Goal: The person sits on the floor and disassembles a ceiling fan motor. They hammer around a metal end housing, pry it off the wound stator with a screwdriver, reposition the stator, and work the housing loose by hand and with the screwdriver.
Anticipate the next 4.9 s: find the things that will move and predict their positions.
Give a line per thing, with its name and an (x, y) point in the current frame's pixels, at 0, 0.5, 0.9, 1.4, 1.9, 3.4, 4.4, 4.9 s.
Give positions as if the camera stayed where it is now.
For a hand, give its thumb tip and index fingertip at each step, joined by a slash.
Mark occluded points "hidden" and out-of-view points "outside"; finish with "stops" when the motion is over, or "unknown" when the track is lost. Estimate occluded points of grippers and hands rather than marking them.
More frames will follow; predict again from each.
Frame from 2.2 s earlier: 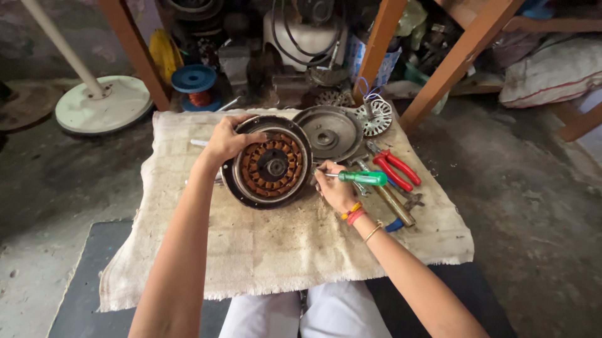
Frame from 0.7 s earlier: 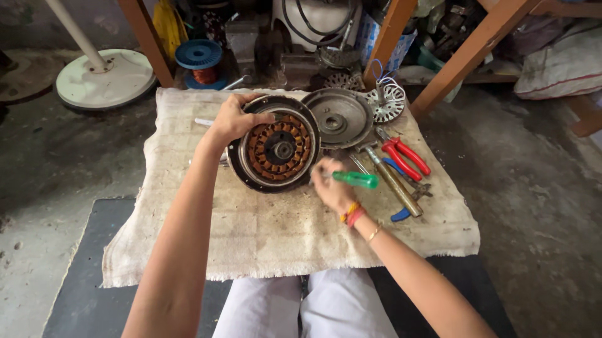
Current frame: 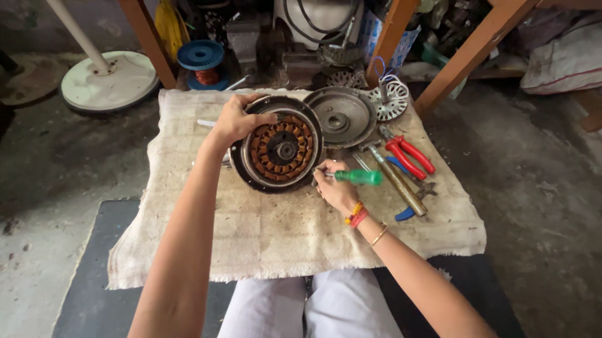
green-handled screwdriver: (351, 176) (361, 167) (352, 178) (364, 164) (358, 170) (379, 151) (354, 163) (345, 177)
left hand: (275, 118)/(273, 100) (275, 119)/(273, 100) (275, 118)/(272, 99) (275, 119)/(274, 101) (275, 119)/(273, 101) (250, 138)/(233, 115) (279, 115)/(259, 83) (275, 116)/(269, 86)
right hand: (312, 163)/(313, 169) (317, 164)/(315, 169) (315, 165)/(315, 171) (320, 164)/(317, 169) (319, 163)/(315, 166) (342, 132)/(344, 137) (311, 154)/(311, 161) (310, 156)/(312, 162)

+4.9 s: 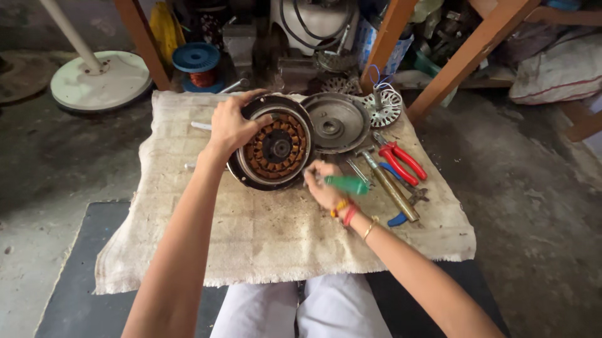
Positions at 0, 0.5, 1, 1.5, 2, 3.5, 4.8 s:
fan motor housing with copper-wound stator: (270, 142) (269, 143) (271, 143) (271, 143) (270, 143) (270, 143) (260, 135)
green-handled screwdriver: (338, 182) (344, 180) (348, 176) (357, 173) (356, 168) (348, 176) (345, 135)
left hand: (269, 120)/(264, 90) (267, 120)/(261, 91) (268, 120)/(263, 91) (270, 120)/(264, 91) (267, 120)/(261, 91) (267, 120)/(261, 91) (233, 120)/(215, 104)
right hand: (304, 160)/(306, 166) (305, 157)/(305, 164) (311, 153)/(312, 158) (313, 155)/(312, 162) (307, 161)/(306, 168) (308, 160)/(306, 166) (305, 130)/(304, 135)

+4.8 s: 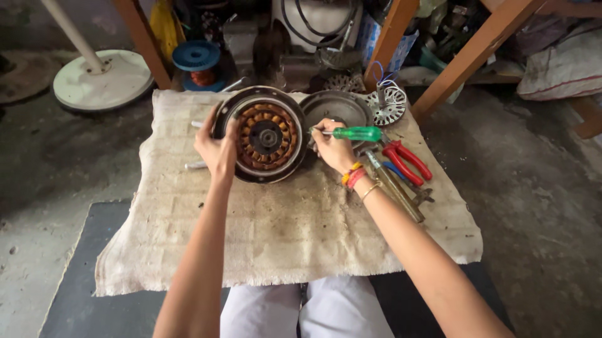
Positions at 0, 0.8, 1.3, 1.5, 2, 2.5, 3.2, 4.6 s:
green-handled screwdriver: (348, 133) (337, 179) (348, 160) (341, 162) (339, 199) (310, 211) (348, 185) (332, 192)
left hand: (234, 119)/(217, 102) (256, 105)/(243, 69) (259, 106)/(243, 88) (272, 106)/(257, 87) (271, 105)/(255, 86) (279, 104)/(260, 85) (276, 103)/(258, 84) (274, 101)/(256, 83)
right hand: (308, 129)/(307, 134) (302, 166)/(302, 170) (307, 146)/(308, 153) (305, 158)/(306, 165) (328, 174)/(319, 165) (299, 198)/(312, 194) (324, 179)/(317, 173) (304, 192)/(299, 175)

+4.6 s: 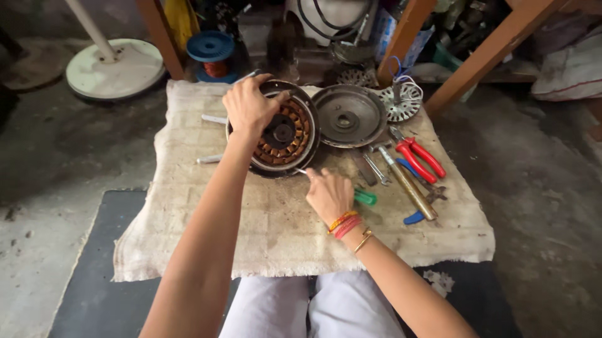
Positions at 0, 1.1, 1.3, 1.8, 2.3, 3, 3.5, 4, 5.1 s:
green-handled screwdriver: (340, 187) (338, 167) (337, 172) (337, 170) (336, 173) (353, 165) (357, 158) (342, 165) (354, 158)
left hand: (287, 95)/(268, 76) (289, 94)/(271, 76) (290, 93)/(272, 74) (290, 91)/(273, 74) (290, 92)/(271, 72) (288, 94)/(268, 74) (285, 93)/(267, 75) (288, 93)/(269, 74) (280, 91)/(257, 84)
right hand: (313, 187)/(308, 169) (320, 172)/(320, 173) (324, 171)/(315, 170) (322, 171)/(313, 167) (324, 169)/(311, 165) (325, 173)/(315, 169) (321, 157)/(320, 157) (322, 171)/(318, 169) (317, 159)/(314, 159)

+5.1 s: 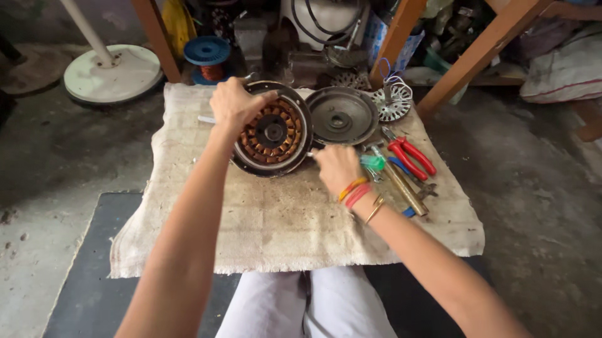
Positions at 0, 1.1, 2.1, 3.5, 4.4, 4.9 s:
green-handled screwdriver: (349, 159) (348, 167) (330, 179) (347, 159) (347, 162) (346, 168)
left hand: (276, 94)/(253, 87) (261, 99)/(231, 110) (261, 97)/(232, 109) (260, 97)/(232, 110) (260, 96)/(230, 110) (246, 101)/(226, 114)
right hand: (313, 161)/(309, 160) (324, 166)/(317, 164) (309, 174)/(310, 178) (314, 163)/(314, 167) stops

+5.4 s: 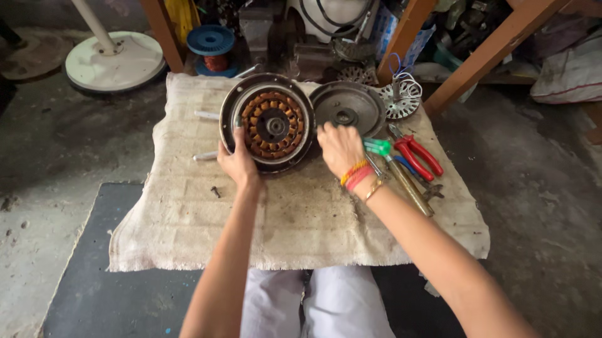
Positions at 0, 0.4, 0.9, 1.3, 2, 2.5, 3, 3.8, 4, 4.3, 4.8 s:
green-handled screwdriver: (356, 141) (343, 176) (349, 160) (351, 160) (349, 168) (357, 154) (339, 164) (321, 172) (326, 163) (324, 170) (338, 161)
left hand: (236, 123)/(235, 127) (242, 124)/(236, 126) (243, 126)/(237, 125) (245, 125)/(239, 124) (240, 127)/(220, 125) (257, 145)/(246, 138) stops
right hand: (324, 136)/(322, 133) (320, 167)/(311, 153) (316, 164)/(312, 163) (316, 157)/(315, 157) (321, 156)/(316, 153) (325, 148)/(319, 132) (314, 164)/(314, 165) (301, 162)/(301, 164) (299, 160)/(300, 166) (299, 158)/(300, 163) (305, 160)/(306, 164)

